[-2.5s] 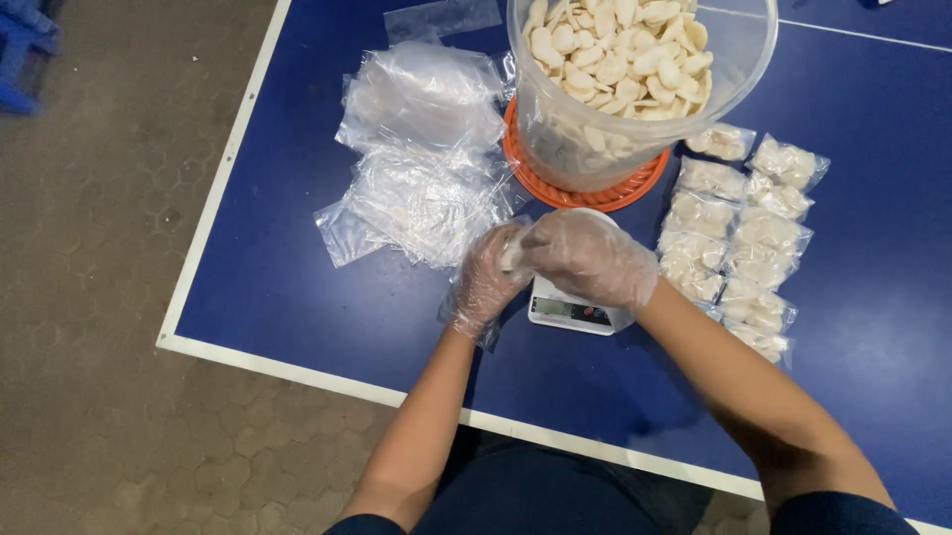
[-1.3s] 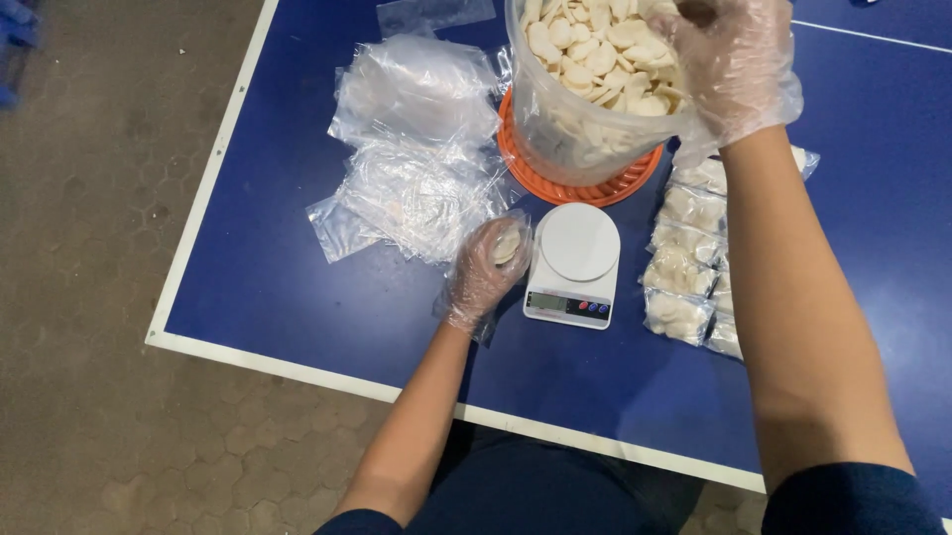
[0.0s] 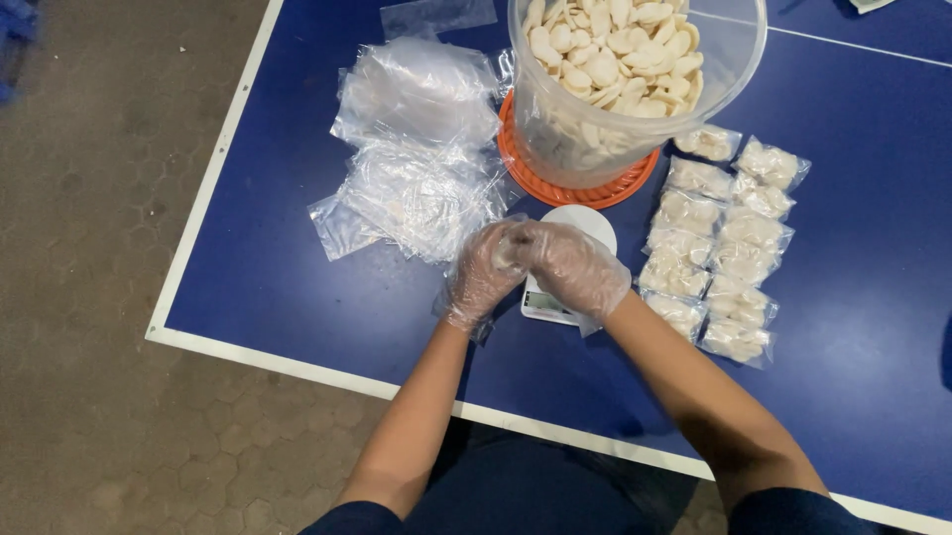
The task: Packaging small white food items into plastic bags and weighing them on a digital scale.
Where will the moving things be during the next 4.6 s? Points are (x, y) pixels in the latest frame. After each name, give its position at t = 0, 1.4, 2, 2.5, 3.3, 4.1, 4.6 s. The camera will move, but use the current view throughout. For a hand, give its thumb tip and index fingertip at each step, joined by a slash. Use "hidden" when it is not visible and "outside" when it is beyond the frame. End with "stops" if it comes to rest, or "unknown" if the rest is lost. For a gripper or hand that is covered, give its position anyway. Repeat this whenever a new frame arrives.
small clear plastic bag of white crackers: (507, 254) (572, 312) (592, 320) (591, 322) (583, 318) (602, 335) (594, 290)
left hand: (541, 259)/(522, 224) (593, 339)/(582, 313) (611, 345)/(599, 317) (631, 337)/(612, 298) (594, 310)/(597, 286) (613, 368)/(618, 312) (596, 290)/(580, 263)
right hand: (519, 255)/(516, 252) (588, 322)/(601, 304) (632, 305)/(636, 293) (611, 314)/(612, 305) (570, 330)/(575, 310) (615, 315)/(605, 296) (608, 313)/(618, 259)

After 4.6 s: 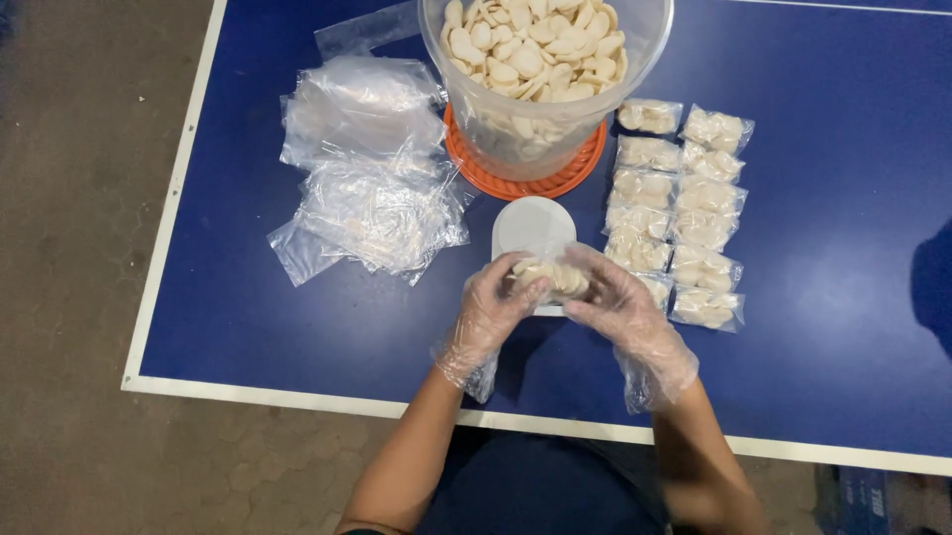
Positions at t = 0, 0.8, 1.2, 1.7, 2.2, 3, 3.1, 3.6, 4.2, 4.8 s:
small clear plastic bag of white crackers: (549, 279) (538, 236) (537, 232) (537, 232) (537, 232) (526, 231) (525, 233) (515, 275) (522, 269) (518, 282)
left hand: (550, 280)/(533, 254) (528, 232)/(511, 208) (463, 262)/(460, 270) (474, 275)/(470, 287) (476, 272)/(471, 286) (473, 271)/(468, 285) (474, 271)/(469, 286) (527, 272)/(512, 245) (533, 279)/(504, 245) (531, 280)/(515, 256)
right hand: (555, 301)/(564, 245) (567, 228)/(576, 214) (540, 343)/(553, 360) (532, 343)/(546, 368) (531, 341)/(547, 368) (518, 257)/(516, 230) (531, 254)/(520, 230) (532, 248)/(529, 249) (535, 255)/(530, 268) (497, 305)/(520, 260)

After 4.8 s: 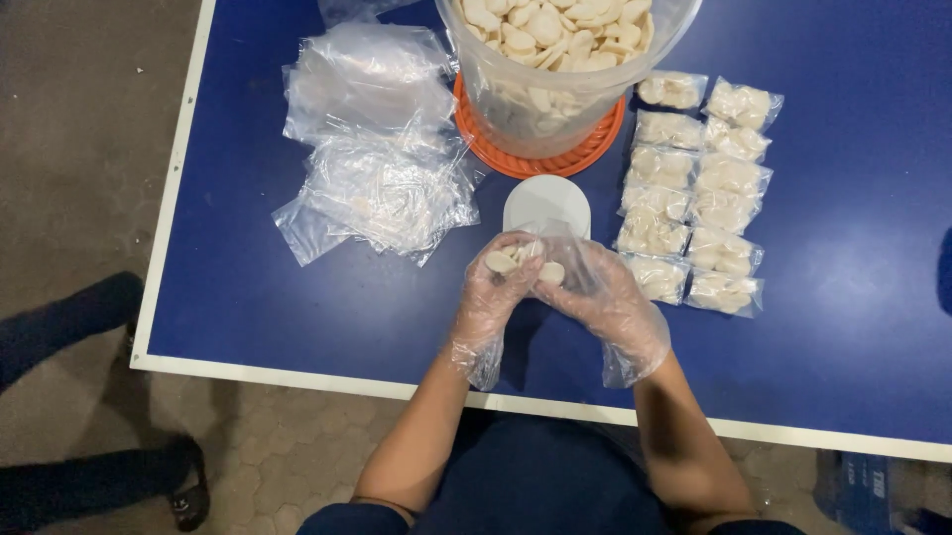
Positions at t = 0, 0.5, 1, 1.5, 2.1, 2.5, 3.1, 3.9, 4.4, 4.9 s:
small clear plastic bag of white crackers: (531, 263) (531, 268) (529, 285) (521, 284) (474, 275) (491, 279) (495, 269) (540, 308) (539, 290) (558, 217)
left hand: (545, 261)/(528, 236) (558, 273)/(543, 246) (546, 290)/(537, 265) (530, 294)/(522, 268) (480, 275)/(473, 254) (492, 283)/(488, 261) (491, 273)/(482, 245) (536, 293)/(534, 277) (558, 317)/(546, 268) (565, 212)/(560, 193)
right hand: (511, 288)/(535, 241) (534, 270)/(554, 264) (543, 304)/(548, 286) (559, 302)/(563, 278) (645, 126)/(632, 116) (606, 1)/outside (546, 311)/(549, 251) (560, 315)/(545, 296) (554, 302)/(556, 298) (576, 313)/(569, 304)

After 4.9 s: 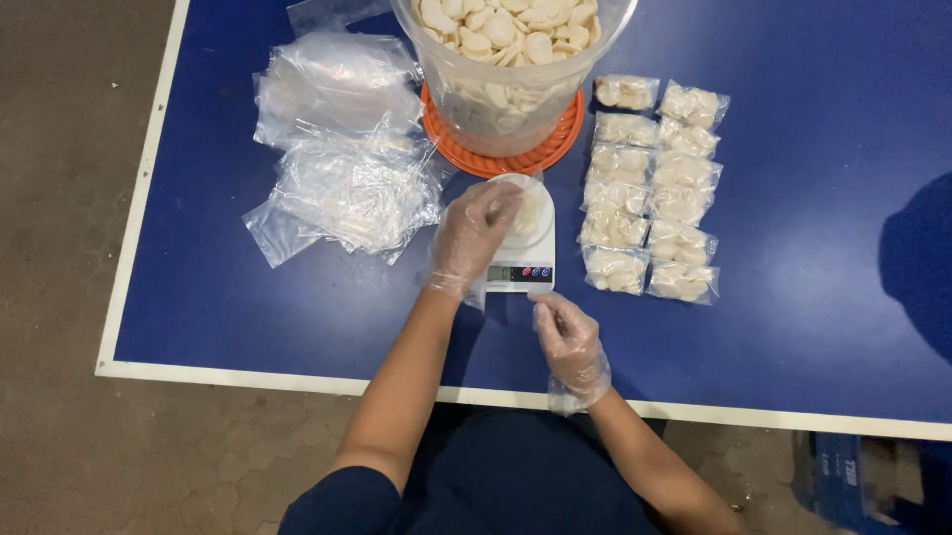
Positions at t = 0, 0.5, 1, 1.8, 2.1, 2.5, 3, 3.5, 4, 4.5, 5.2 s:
small clear plastic bag of white crackers: (519, 213) (507, 211) (507, 211) (507, 211) (507, 211) (507, 211) (507, 211) (509, 203) (499, 236) (526, 270) (542, 280)
left hand: (523, 205)/(519, 188) (431, 229)/(424, 222) (417, 242)/(425, 259) (425, 247)/(421, 287) (426, 239)/(415, 265) (464, 194)/(451, 200) (475, 195)/(465, 188) (490, 195)/(486, 191) (475, 205)/(483, 201) (534, 262)/(524, 245) (540, 275)/(540, 275)
right hand: (538, 304)/(532, 295) (518, 310)/(515, 312) (520, 317)/(523, 333) (518, 312)/(544, 343) (521, 307)/(537, 336) (510, 313)/(541, 341) (504, 321)/(540, 344) (505, 323)/(537, 348) (536, 288)/(566, 253) (533, 266)/(534, 248) (580, 225)/(580, 220)

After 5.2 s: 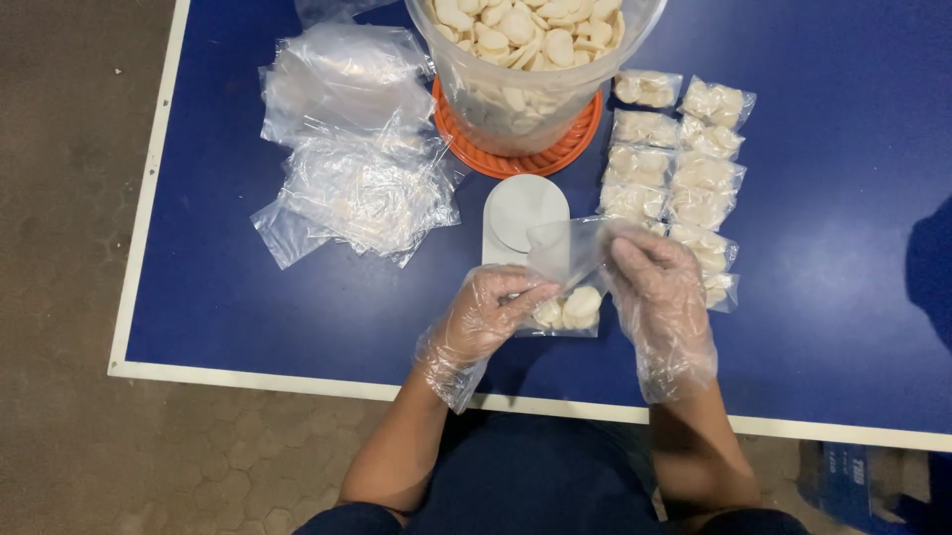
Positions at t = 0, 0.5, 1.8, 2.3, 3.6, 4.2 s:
small clear plastic bag of white crackers: (562, 294) (552, 285) (562, 274) (568, 282) (563, 310) (588, 294)
left hand: (561, 293)/(561, 292) (550, 262)/(549, 254) (555, 276)/(552, 262) (555, 288)/(553, 272) (551, 291)/(556, 268) (531, 287)/(538, 274)
right hand: (605, 242)/(604, 236) (531, 310)/(535, 287) (558, 273)/(560, 276) (567, 282)/(605, 292) (571, 321)/(565, 277) (598, 296)/(594, 275)

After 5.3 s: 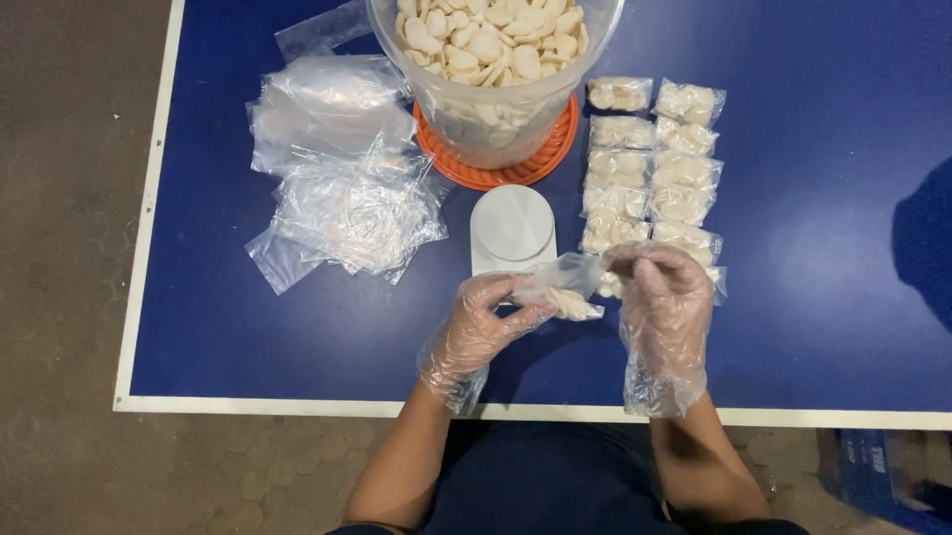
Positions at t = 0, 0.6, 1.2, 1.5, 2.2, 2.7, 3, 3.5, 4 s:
small clear plastic bag of white crackers: (565, 294) (553, 300) (553, 299) (550, 302) (556, 304) (552, 306) (546, 290) (549, 296) (560, 302)
left hand: (560, 311)/(541, 282) (537, 291)/(528, 275) (550, 309)/(525, 256) (523, 293)/(508, 271) (536, 325)/(503, 259) (530, 292)/(529, 270) (529, 273)/(531, 266) (566, 308)/(551, 271) (554, 300)/(549, 280)
right hand: (615, 270)/(627, 248) (528, 314)/(538, 292) (522, 318)/(533, 293) (529, 321)/(539, 298) (542, 321)/(544, 284) (537, 330)/(543, 273) (560, 297)/(569, 245) (547, 312)/(555, 271) (564, 275)/(570, 290)

